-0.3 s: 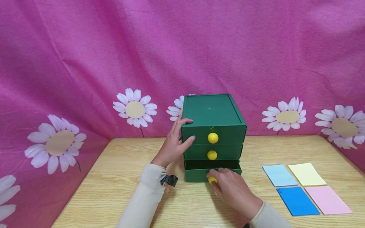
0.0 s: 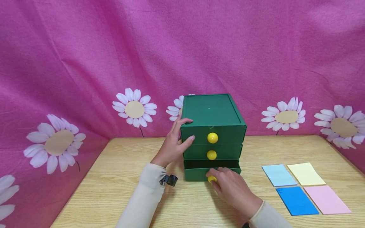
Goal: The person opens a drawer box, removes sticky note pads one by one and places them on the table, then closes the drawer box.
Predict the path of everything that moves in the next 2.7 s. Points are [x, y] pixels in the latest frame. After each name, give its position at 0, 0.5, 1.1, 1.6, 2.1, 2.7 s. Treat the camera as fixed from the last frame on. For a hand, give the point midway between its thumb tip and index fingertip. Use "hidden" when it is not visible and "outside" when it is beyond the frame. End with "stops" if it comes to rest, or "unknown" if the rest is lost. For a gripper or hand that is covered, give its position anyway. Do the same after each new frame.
green drawer with yellow knob: [212, 175] [212, 171] [211, 170] [211, 169] stops
right hand: [211, 178] [211, 175] [209, 173] [210, 171] stops

